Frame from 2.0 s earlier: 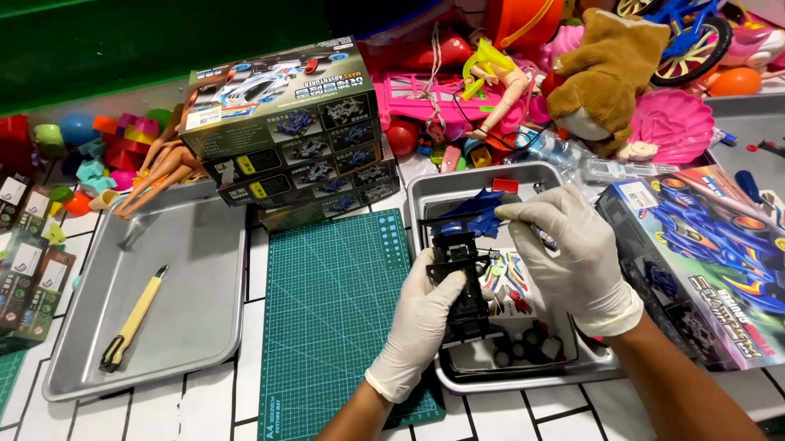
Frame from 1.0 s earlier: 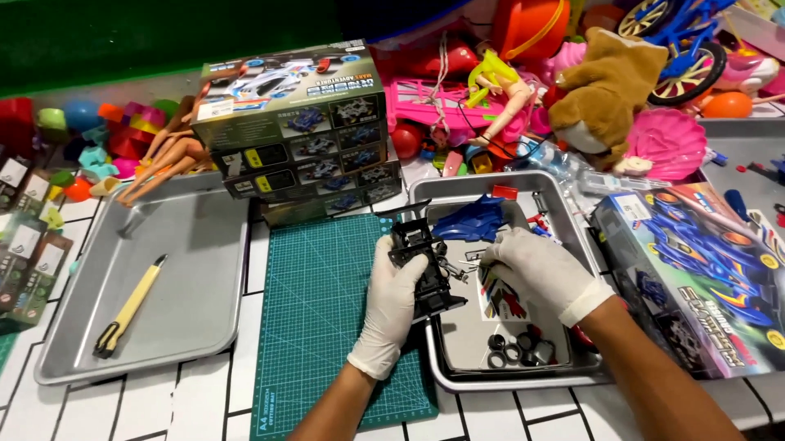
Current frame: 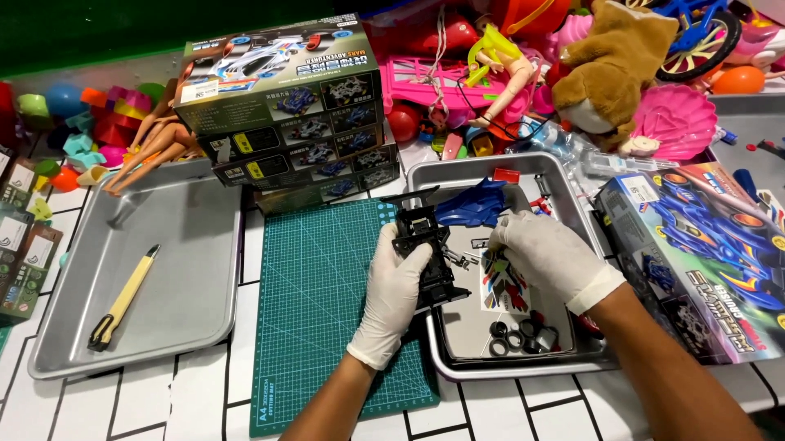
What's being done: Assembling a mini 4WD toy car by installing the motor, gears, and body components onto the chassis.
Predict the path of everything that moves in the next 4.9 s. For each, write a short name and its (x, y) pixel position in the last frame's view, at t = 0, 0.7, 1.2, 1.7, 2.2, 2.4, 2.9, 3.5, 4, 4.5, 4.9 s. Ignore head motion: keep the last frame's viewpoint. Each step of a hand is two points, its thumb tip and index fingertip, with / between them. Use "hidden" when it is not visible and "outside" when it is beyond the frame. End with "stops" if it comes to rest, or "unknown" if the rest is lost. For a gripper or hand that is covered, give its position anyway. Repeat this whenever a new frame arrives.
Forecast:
black toy car chassis: (426, 254) (431, 260) (438, 267) (441, 267) stops
left hand: (432, 250)/(420, 232) (437, 257)/(430, 231) (449, 264)/(443, 233) (439, 254)/(437, 228) (443, 258)/(442, 235) (443, 259)/(442, 236) (440, 260)/(440, 239) (441, 263)/(442, 237) stops
right hand: (503, 249)/(495, 240) (494, 254)/(486, 238) (503, 249)/(494, 243) (497, 253)/(483, 244) (494, 264)/(483, 253) (498, 254)/(486, 250) (494, 264)/(494, 254) (498, 255)/(490, 236) (513, 239)/(506, 228) (519, 236)/(507, 230) (515, 242)/(510, 233)

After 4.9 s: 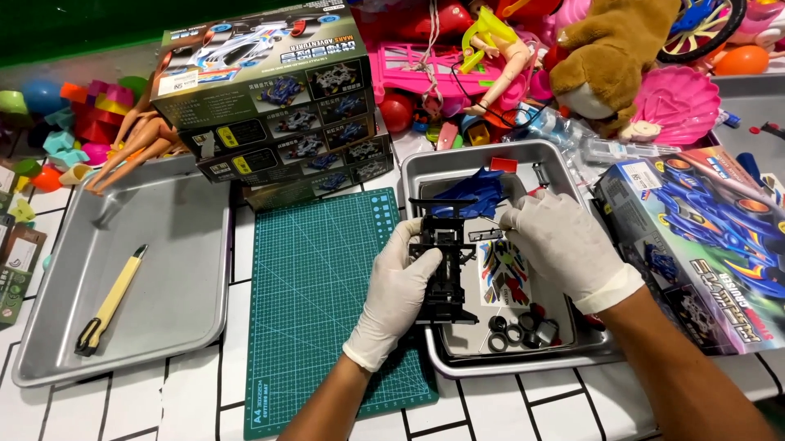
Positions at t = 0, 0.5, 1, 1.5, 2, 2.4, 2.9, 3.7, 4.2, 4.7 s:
right hand: (513, 232)/(508, 224) (497, 276)/(498, 269) (488, 272)/(488, 258) (483, 274)/(479, 262) (477, 232)/(477, 216) (467, 224)/(454, 211) (463, 224)/(459, 213) (470, 225)/(467, 222) (471, 227)/(466, 233) (465, 235)/(464, 243)

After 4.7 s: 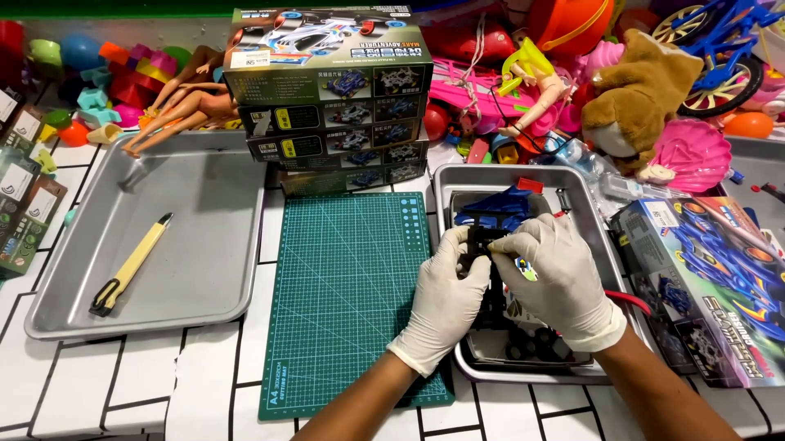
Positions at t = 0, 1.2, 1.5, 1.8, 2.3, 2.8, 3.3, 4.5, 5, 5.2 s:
black toy car chassis: (486, 277) (487, 274) (486, 275) (488, 274) (483, 273) (481, 272) (459, 258) (399, 269) (402, 277) (402, 282)
left hand: (479, 258)/(481, 236) (474, 258)/(476, 234) (476, 260)/(477, 236) (475, 261)/(477, 237) (482, 263)/(472, 231) (489, 262)/(465, 227) (458, 246)/(438, 211) (413, 249)/(400, 235) (400, 225)/(372, 215) (426, 231)/(411, 225)
right hand: (499, 244)/(500, 251) (501, 249)/(499, 249) (499, 254)/(496, 252) (500, 255)/(497, 247) (507, 248)/(502, 241) (530, 231)/(527, 223) (527, 257)/(530, 246) (533, 338)/(531, 322) (555, 318)/(541, 305) (563, 327)/(555, 313)

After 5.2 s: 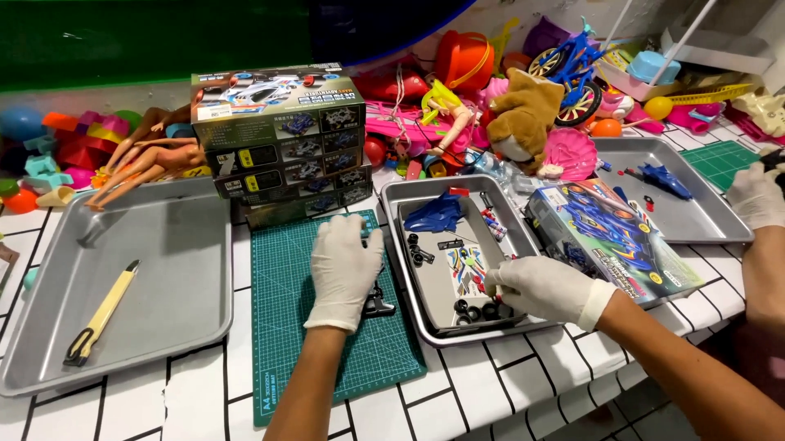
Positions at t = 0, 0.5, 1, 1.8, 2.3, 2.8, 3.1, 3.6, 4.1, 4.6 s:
small silver motor: hidden hidden hidden (427, 243) (432, 247) (432, 251) (423, 253) (411, 256) (399, 255) (429, 254)
left hand: (378, 235)/(365, 232) (507, 311)/(501, 306) (493, 300)/(495, 281) (421, 235)/(419, 233) (429, 239)/(428, 235) (428, 236)/(443, 233) (433, 243)/(448, 241) (399, 241)/(415, 242) (384, 236)/(407, 236) (427, 250)/(427, 240)
right hand: (501, 295)/(493, 286) (539, 289)/(538, 271) (528, 285)/(529, 274) (434, 244)/(435, 231) (438, 248)/(439, 238) (434, 262)/(435, 252) (429, 268)/(430, 259) (426, 305)/(427, 295) (421, 302)/(422, 292) (430, 271)/(430, 262)

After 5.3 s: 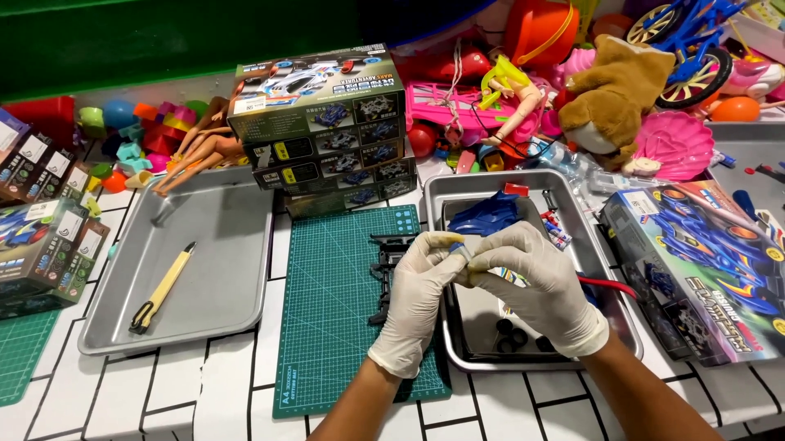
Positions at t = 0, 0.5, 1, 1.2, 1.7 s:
right hand: (467, 273)/(469, 267) (462, 276)/(466, 270) (462, 272)/(463, 244) (463, 275)/(462, 244) (475, 276)/(471, 249)

